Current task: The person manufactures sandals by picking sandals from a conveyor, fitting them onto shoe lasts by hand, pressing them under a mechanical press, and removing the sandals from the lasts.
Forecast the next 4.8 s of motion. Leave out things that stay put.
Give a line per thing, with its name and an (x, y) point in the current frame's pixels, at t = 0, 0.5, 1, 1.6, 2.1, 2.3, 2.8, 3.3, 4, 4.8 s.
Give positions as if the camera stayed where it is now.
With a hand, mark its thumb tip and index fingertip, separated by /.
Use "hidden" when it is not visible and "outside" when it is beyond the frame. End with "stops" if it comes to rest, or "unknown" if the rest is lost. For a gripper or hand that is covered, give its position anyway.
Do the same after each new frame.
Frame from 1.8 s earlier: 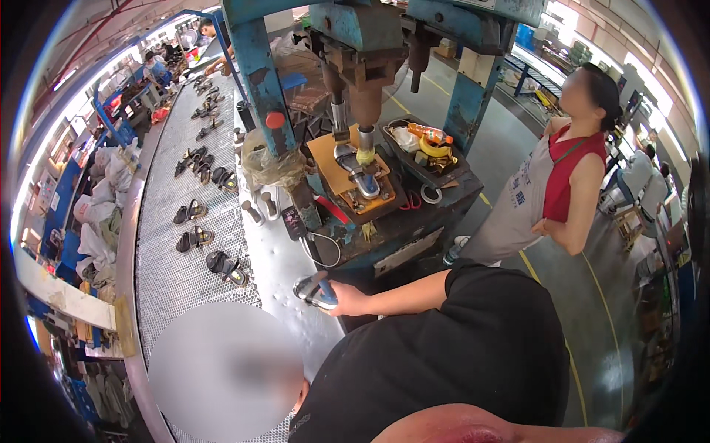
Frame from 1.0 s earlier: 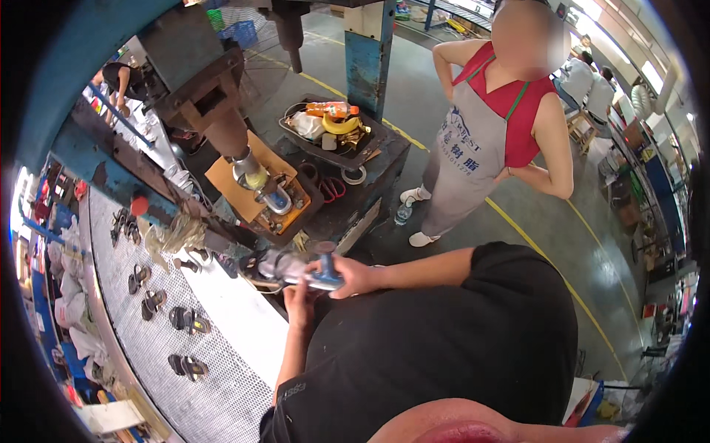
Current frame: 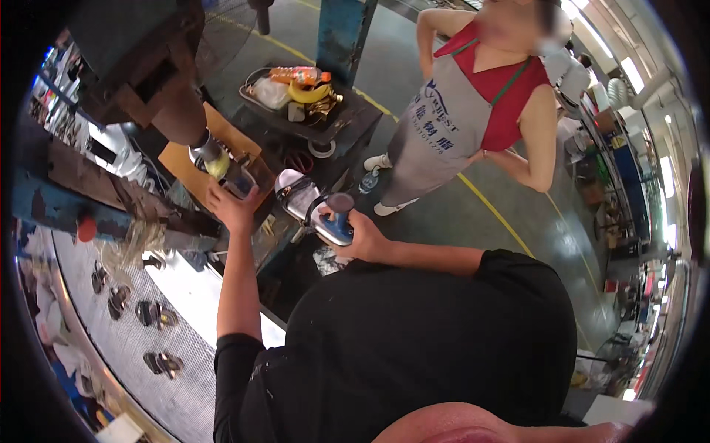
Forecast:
grey shoe last with blue heel: (315, 208) (259, 191) (234, 177) (226, 151) (229, 162) (224, 170) (237, 203) (242, 225) (254, 265) (221, 165)
grey shoe last with blue heel: (227, 173) (238, 239) (240, 341) stops
black strappy sandal: (304, 203) (252, 184) (237, 161) (222, 131) (229, 140) (225, 145) (235, 176) (191, 258) (159, 361) (159, 361)
black strappy sandal: (222, 167) (235, 234) (235, 340) stops
tan strappy sandal: hidden hidden outside outside outside outside outside (293, 384) (241, 269) (214, 161)
left hand: (250, 190)/(215, 180) (264, 273)/(241, 261) (276, 338)/(258, 348) (277, 327)/(254, 338) (320, 422)/(318, 436) (307, 431)/(305, 441) (304, 439)/(306, 441) (268, 371)/(261, 351) (268, 286)/(260, 265) (295, 311)/(282, 300)
right hand: (334, 247)/(329, 212) (281, 222)/(271, 191) (260, 205)/(252, 172) (236, 161)/(236, 140) (239, 183)/(239, 154) (239, 197)/(246, 173) (263, 220)/(264, 195) (262, 329)/(244, 307) (288, 286)/(273, 251) (244, 198)/(244, 163)

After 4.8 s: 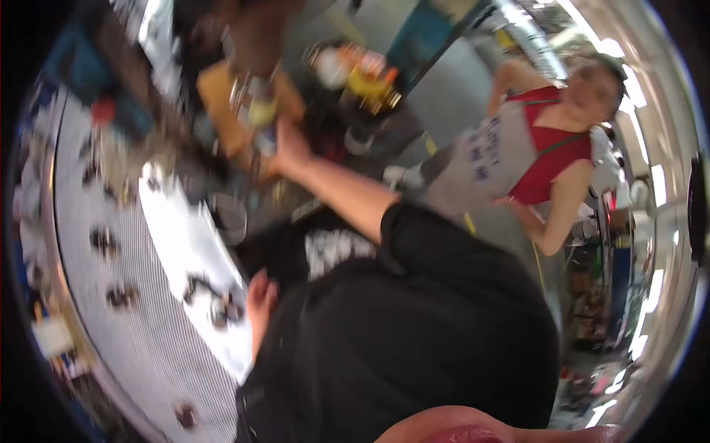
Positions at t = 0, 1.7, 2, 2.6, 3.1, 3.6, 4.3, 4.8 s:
grey shoe last with blue heel: (259, 116) (261, 125) (261, 125) (261, 125) (261, 125) (252, 146) (208, 288) (203, 288)
grey shoe last with blue heel: (213, 301) (207, 286) (196, 318) (261, 235) (355, 198) (333, 172) (283, 147) (267, 123)
black strappy sandal: (207, 297) (211, 263) (159, 301) (114, 276) stops
tan strappy sandal: (254, 109) (256, 118) (256, 118) (256, 118) (256, 118) (251, 139) (201, 281) (195, 283)
black strappy sandal: (186, 416) (218, 373) (177, 336) (250, 232) (351, 190) (329, 161) (275, 138) (261, 112)
left hand: (274, 288)/(265, 273) (235, 369)/(219, 357) (195, 333)/(189, 318) (274, 243)/(286, 236) (264, 169)/(227, 144) (267, 177)/(252, 152) (243, 298)/(212, 297) (234, 296)/(205, 298)
right hand: (266, 158)/(280, 124) (229, 304)/(219, 283) (232, 327)/(211, 308) (285, 275)/(278, 239) (355, 241)/(366, 209) (334, 213)/(346, 183) (294, 186)/(299, 155) (277, 170)/(285, 139)

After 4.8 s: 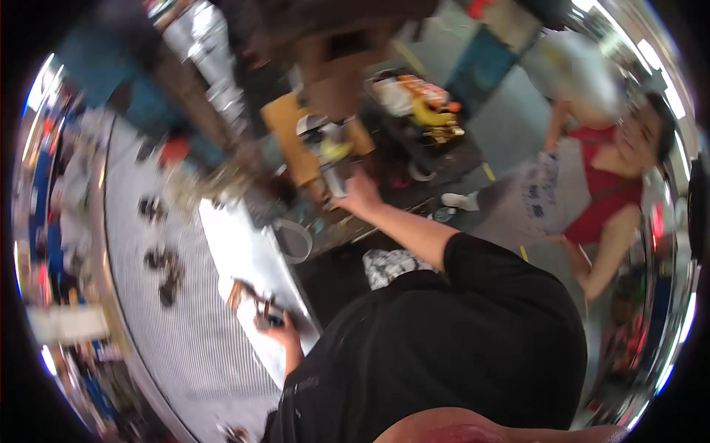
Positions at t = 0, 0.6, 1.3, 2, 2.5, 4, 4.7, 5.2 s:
grey shoe last with blue heel: (257, 307) (254, 309) (263, 325) (255, 309) stops
grey shoe last with blue heel: (327, 155) (323, 150) (303, 153) (332, 167) (332, 167) (298, 371) (329, 169) (322, 152)
tan strappy sandal: (250, 301) (247, 304) (254, 317) (248, 305) stops
black strappy sandal: (322, 145) (298, 148) (297, 133) (162, 278) stops
black strappy sandal: (234, 433) hidden hidden (222, 425) (235, 373) (222, 351) (321, 163) (314, 145)
left hand: (286, 315)/(257, 315) (278, 317)/(250, 316) (289, 332)/(260, 337) (236, 409)/(227, 422) (255, 345)/(250, 353) (226, 308)/(232, 293) (274, 308)/(256, 296) outside
right hand: (338, 201)/(345, 171) (320, 185)/(336, 158) (319, 193)/(330, 165) (368, 287)/(361, 271) (357, 207)/(369, 188) (341, 333)/(315, 315) (340, 197)/(347, 170) (337, 175)/(351, 140)

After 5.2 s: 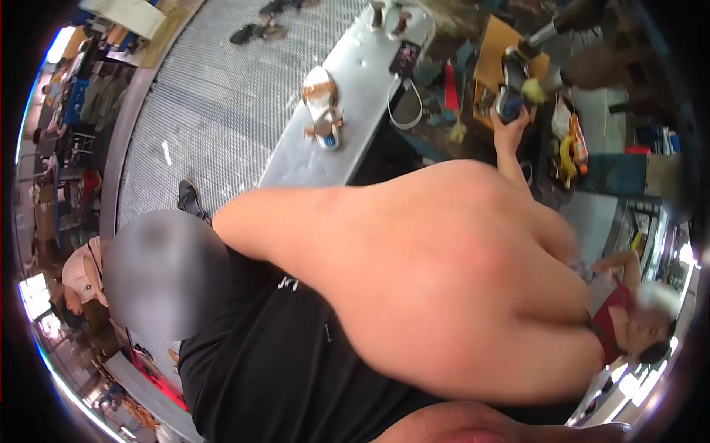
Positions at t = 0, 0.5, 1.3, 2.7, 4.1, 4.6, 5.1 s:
grey shoe last with blue heel: (511, 86) (553, 119) (615, 191) (551, 119) (568, 124) (514, 85) (511, 86)
black strappy sandal: (513, 78) (555, 112) (618, 188) (554, 112) (571, 118) (516, 78) (512, 78)
left hand: (528, 346)/(531, 334) (379, 182)/(401, 173) (561, 289)/(593, 273) (365, 196)/(369, 181) (500, 218)/(493, 208) (419, 196)/(417, 196) (347, 197)/(348, 190)
right hand: (492, 110)/(522, 105) (430, 207)/(441, 187) (462, 245)/(465, 236) (475, 114)/(505, 107) (468, 124)/(503, 110) (474, 111)/(495, 112) (502, 101)/(522, 106)

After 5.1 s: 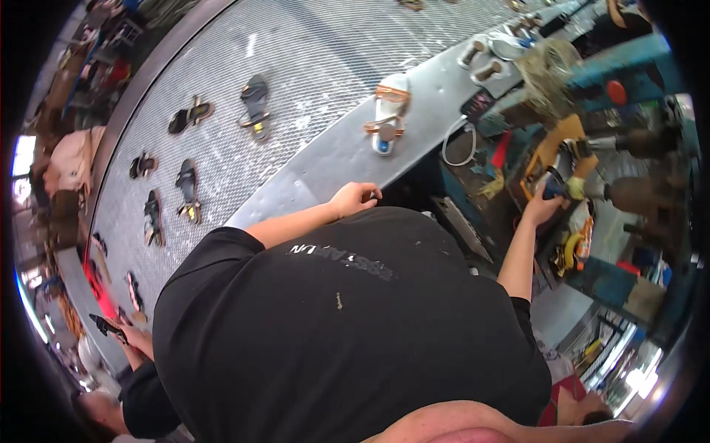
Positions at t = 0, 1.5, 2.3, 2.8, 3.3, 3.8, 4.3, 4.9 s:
grey shoe last with blue heel: (558, 172) (564, 180) (562, 180) (550, 164) (551, 173) (555, 175) (546, 164) (465, 158)
black strappy sandal: (561, 165) (567, 172) (552, 166) (554, 157) (549, 167) (548, 166) (540, 153) outside
black sandal with tan sole: (190, 115) (190, 115) (190, 115) (190, 115) (337, 12) (395, 40) (384, 34) (407, 64)
left hand: (373, 204)/(377, 198) (313, 85)/(314, 81) (430, 219)/(448, 217) (250, 76)/(238, 58) (350, 48)/(347, 34) (356, 28)/(366, 19) (356, 27)/(362, 34) (417, 91)/(423, 91)
right hand: (542, 180)/(556, 191) (531, 184)/(555, 193) (523, 185)/(534, 190) (523, 183)/(549, 198) (519, 182)/(539, 195) (519, 184)/(540, 195) (518, 180)/(532, 189) (448, 206)/(472, 190)

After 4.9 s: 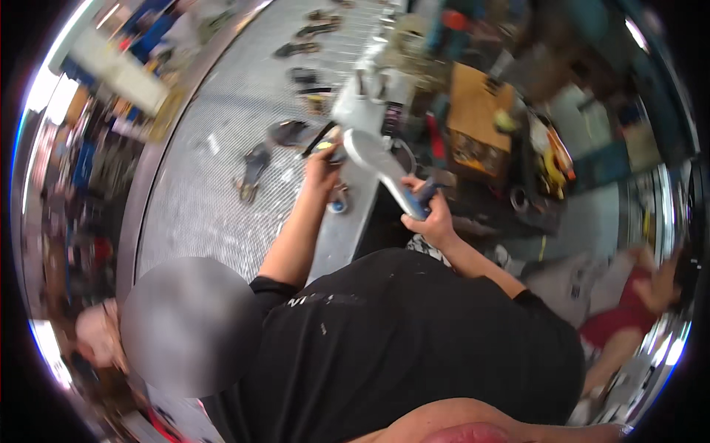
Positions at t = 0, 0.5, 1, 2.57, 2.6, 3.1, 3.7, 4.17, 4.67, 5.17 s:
grey shoe last with blue heel: (336, 197) (336, 197) (336, 197) (336, 197) (336, 197) (332, 174) (378, 184) (489, 229) (490, 160) (477, 123)
grey shoe last with blue heel: (386, 174) (428, 184) (419, 164) (483, 124) (483, 124) (483, 124) (483, 124) (483, 124) (453, 142) (326, 195)
tan strappy sandal: (325, 174) (325, 174) (325, 174) (325, 174) (325, 174) (332, 171) (279, 121) stops
black sandal with tan sole: (304, 136) (435, 166) (420, 145) (482, 117) (482, 117) (482, 117) (482, 117) (482, 117) (456, 136) (325, 189)
black strappy sandal: (254, 172) (254, 172) (254, 172) (260, 150) (262, 148) (288, 219) (346, 150) (493, 218) (491, 149) (479, 114)
left hand: (332, 147)/(338, 143) (427, 197)/(434, 198) (419, 174)/(425, 175) (265, 178)/(246, 176) (266, 175)/(246, 176) (310, 235)/(314, 226) (347, 164)/(364, 162) (459, 162)/(458, 131) (439, 188)/(444, 162) (332, 233)/(319, 207)
right hand: (405, 217)/(415, 192) (491, 203)/(492, 186) (444, 204)/(455, 178) (383, 231)/(386, 214) (370, 232)/(373, 214) (341, 204)/(350, 182) (390, 230)/(391, 192) (469, 258)/(490, 243) (480, 189)/(497, 172) (459, 153)/(477, 146)

